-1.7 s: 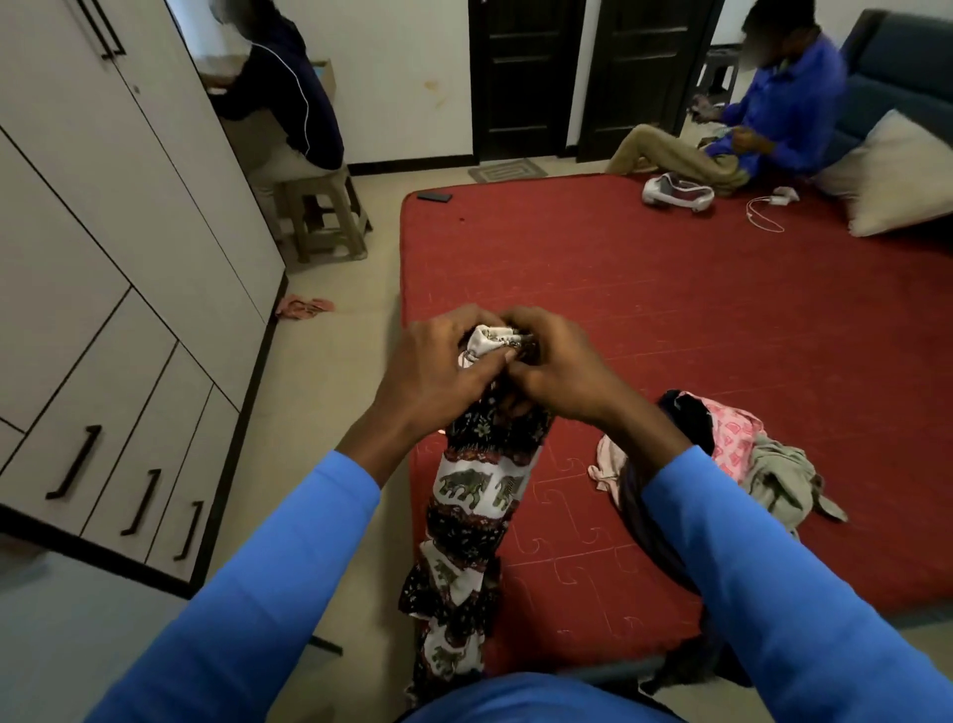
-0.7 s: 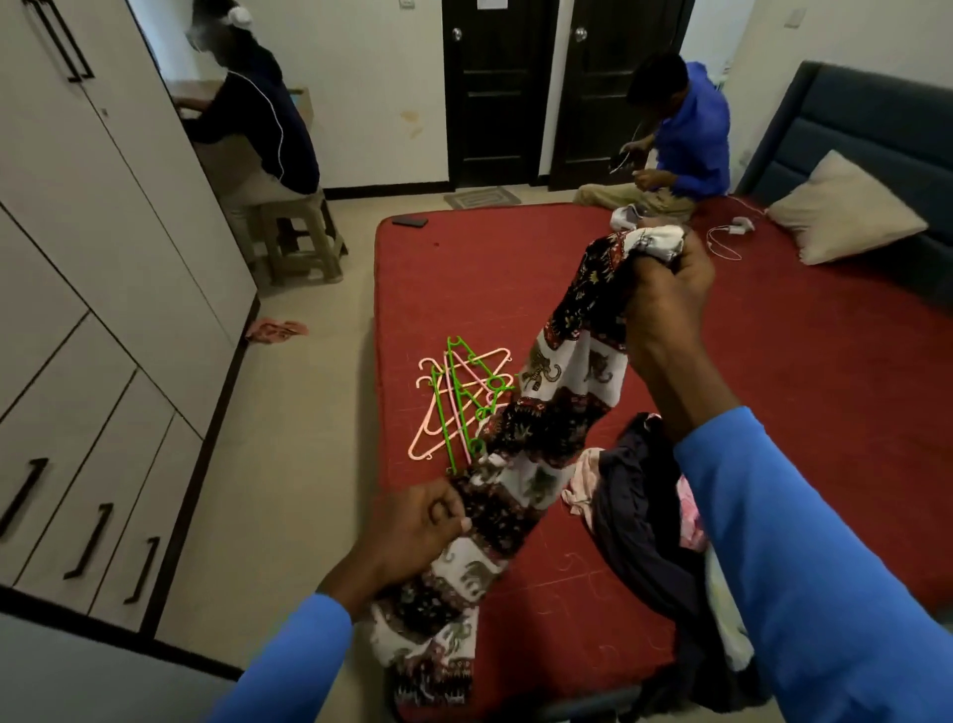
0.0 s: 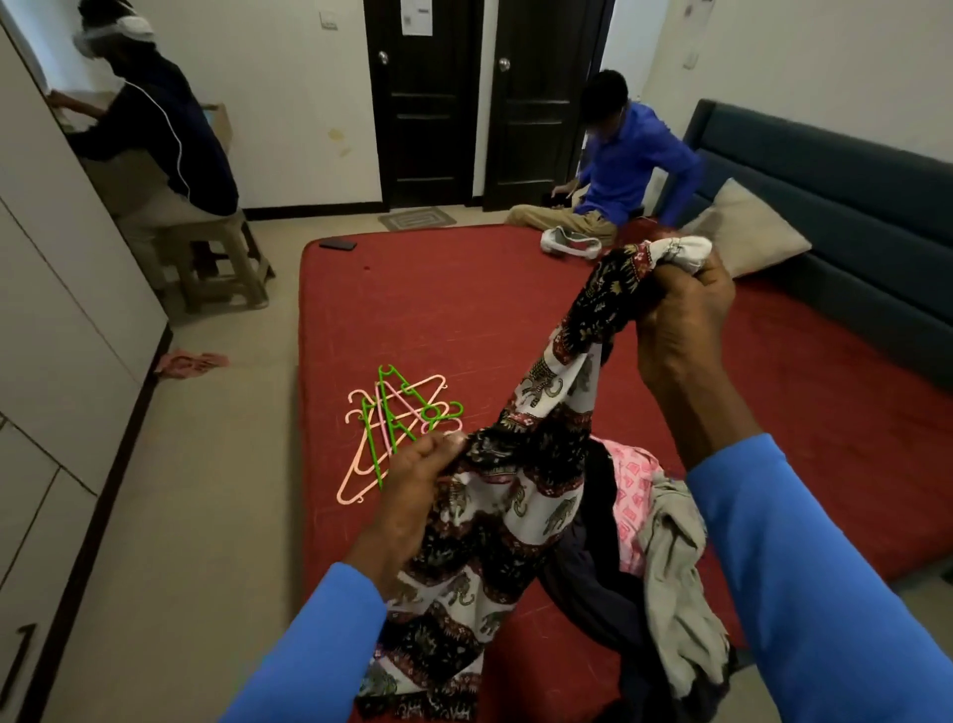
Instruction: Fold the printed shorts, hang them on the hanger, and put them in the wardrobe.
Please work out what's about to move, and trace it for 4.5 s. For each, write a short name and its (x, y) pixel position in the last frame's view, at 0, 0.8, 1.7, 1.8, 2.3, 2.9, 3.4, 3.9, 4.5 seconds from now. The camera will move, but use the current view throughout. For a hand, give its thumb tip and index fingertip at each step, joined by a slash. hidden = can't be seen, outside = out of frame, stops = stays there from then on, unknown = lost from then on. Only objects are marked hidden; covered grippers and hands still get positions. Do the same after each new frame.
elephant-print shorts: (506, 477) (461, 464) (689, 661) (636, 618) (463, 499) (439, 540) (440, 550) stops
left hand: (474, 441)/(468, 451) (399, 389)/(399, 383) (476, 609)/(467, 595) (447, 585)/(443, 576) (371, 486)/(372, 487) (362, 523)/(359, 520) (379, 561)/(377, 565) (405, 571)/(403, 574) (406, 584)/(401, 590)
right hand: (640, 275)/(649, 243) (736, 233)/(747, 200) (800, 344)/(814, 283) (708, 349)/(712, 295) (459, 370)/(451, 354) (472, 455)/(473, 448) (501, 570)/(503, 575) (530, 557)/(521, 570) (504, 564)/(524, 556)

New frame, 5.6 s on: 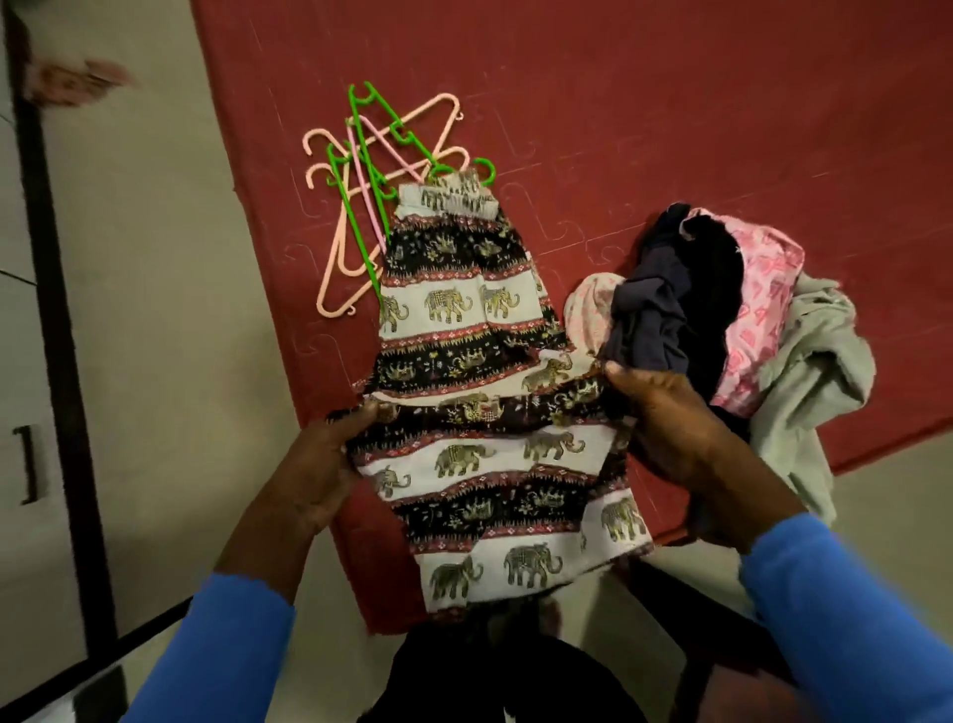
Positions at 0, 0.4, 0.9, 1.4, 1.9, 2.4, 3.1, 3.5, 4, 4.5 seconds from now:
elephant-print shorts: (479, 410) (532, 482) hidden hidden hidden hidden (449, 388) (452, 385) (449, 384) (465, 398)
left hand: (381, 406)/(402, 409) (272, 388)/(320, 396) unknown
right hand: (601, 358)/(587, 390) (741, 315)/(711, 336) outside outside outside outside (518, 218)/(515, 229) (540, 307)/(537, 300) (572, 453)/(580, 458) (578, 459)/(581, 465)

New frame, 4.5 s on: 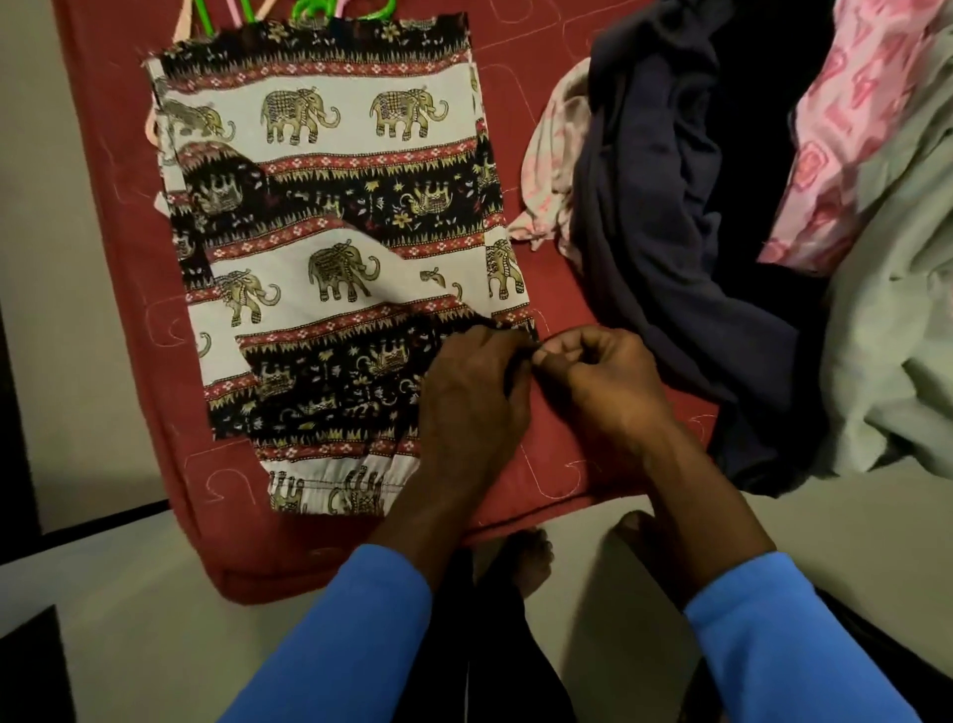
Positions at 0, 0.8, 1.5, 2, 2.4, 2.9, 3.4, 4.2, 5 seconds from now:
elephant-print shorts: (343, 246) (342, 253) (337, 254) (318, 268) (311, 278) (296, 316) (282, 323) (284, 323) (288, 317)
left hand: (522, 359)/(524, 337) (282, 357)/(265, 359) (247, 384)/(244, 394) (187, 383)/(187, 383) (231, 398)/(228, 405) (183, 481)/(126, 453) (377, 505)/(375, 458) (379, 434)/(375, 421) (398, 499)/(393, 475)
right hand: (536, 355)/(540, 362) (527, 323)/(535, 356) (528, 325)/(526, 355) (498, 336)/(507, 357) (513, 377)/(514, 385) (448, 499)/(459, 491) (460, 501)/(420, 482) (436, 481)/(448, 505) (446, 423)/(443, 449)

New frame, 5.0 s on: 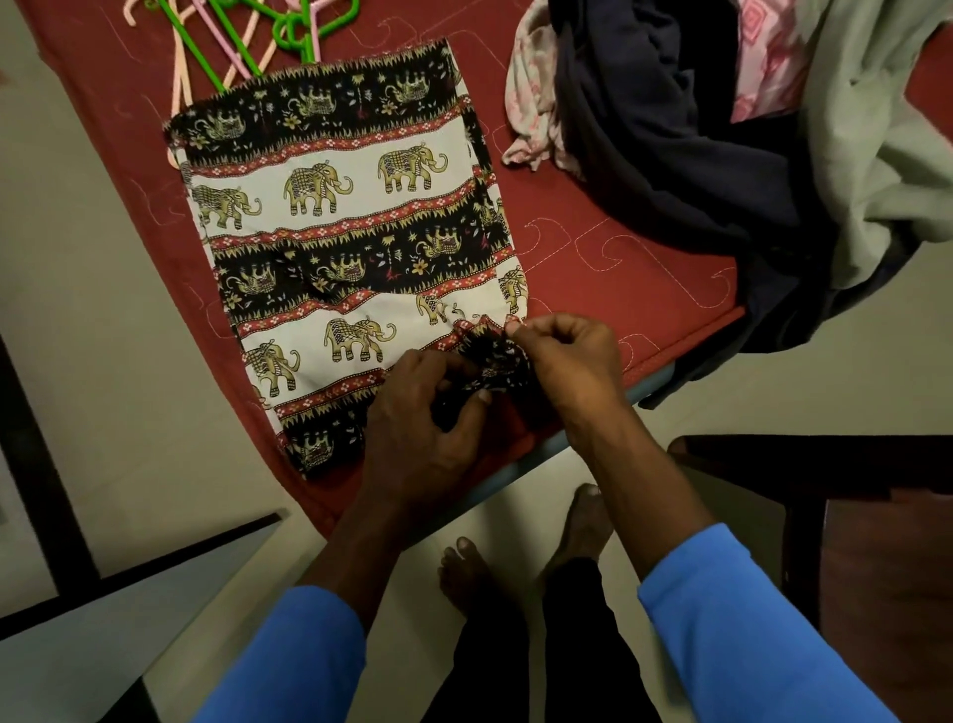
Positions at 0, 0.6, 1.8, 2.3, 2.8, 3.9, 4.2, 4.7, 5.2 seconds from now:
elephant-print shorts: (350, 250) (350, 249) (367, 248) (363, 256) (370, 238) (328, 227) (340, 247) (340, 227) (340, 227)
green plastic hanger: (261, 33) (261, 33) (261, 33) (261, 33) (261, 33) (261, 33) (261, 33) outside outside
left hand: (482, 392)/(470, 377) (479, 364)/(473, 366) (499, 226)/(510, 191) (416, 122)/(461, 83) (419, 24)/outside (317, 71)/(298, 26) (272, 56)/outside outside outside
right hand: (505, 318)/(509, 339) (494, 288)/(514, 334) (581, 357)/(580, 347) (443, 252)/(520, 219) (434, 250)/(524, 215) (371, 211)/(416, 145) (343, 163)/(378, 106) (351, 168)/(382, 109) (352, 169)/(383, 110)

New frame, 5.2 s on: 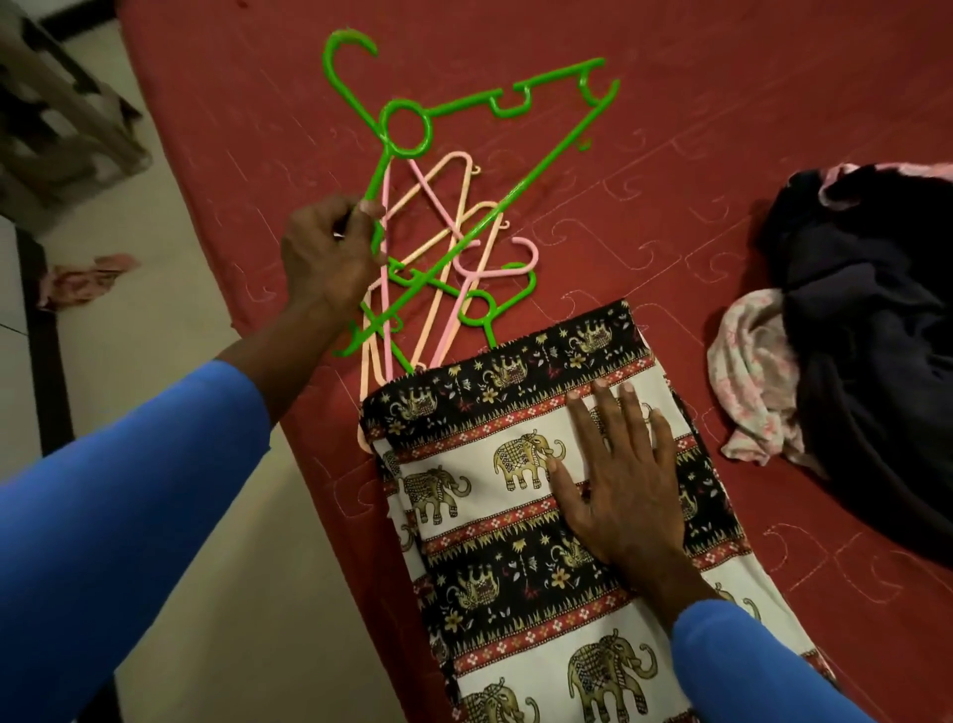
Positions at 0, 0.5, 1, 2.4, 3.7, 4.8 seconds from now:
elephant-print shorts: (558, 537) (558, 537) (577, 567) (645, 708) outside hidden
green plastic hanger: (454, 171) (492, 360) (491, 370) (565, 582) (613, 586) hidden
left hand: (370, 202)/(383, 217) (401, 362)/(402, 360) (389, 396)/(408, 379) outside/(498, 687) (410, 554)/(409, 554) unknown
right hand: (555, 457)/(583, 392) (546, 410)/(542, 375) (492, 390)/(496, 377) outside/(741, 701) (811, 585)/(770, 542) unknown

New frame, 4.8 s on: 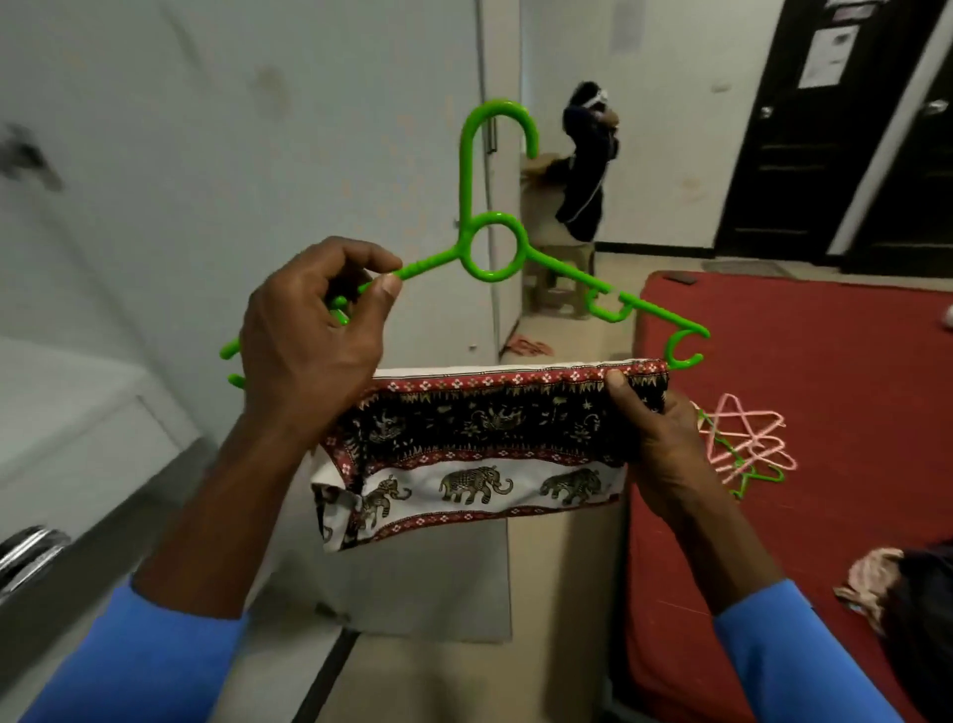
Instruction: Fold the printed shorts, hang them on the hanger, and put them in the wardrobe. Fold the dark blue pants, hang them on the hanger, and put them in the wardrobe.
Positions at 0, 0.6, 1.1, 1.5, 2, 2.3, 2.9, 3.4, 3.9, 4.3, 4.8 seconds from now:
elephant-print shorts: (484, 447) outside outside outside outside outside outside outside outside hidden hidden
green plastic hanger: (484, 298) outside outside outside outside outside outside hidden hidden hidden hidden
left hand: (391, 274)/(392, 262) outside outside outside outside outside outside outside outside (371, 685)/(407, 583) (575, 696)/(617, 656)
right hand: (609, 382)/(591, 384) outside/(54, 162) outside outside outside outside outside outside outside (401, 662)/(458, 615) outside

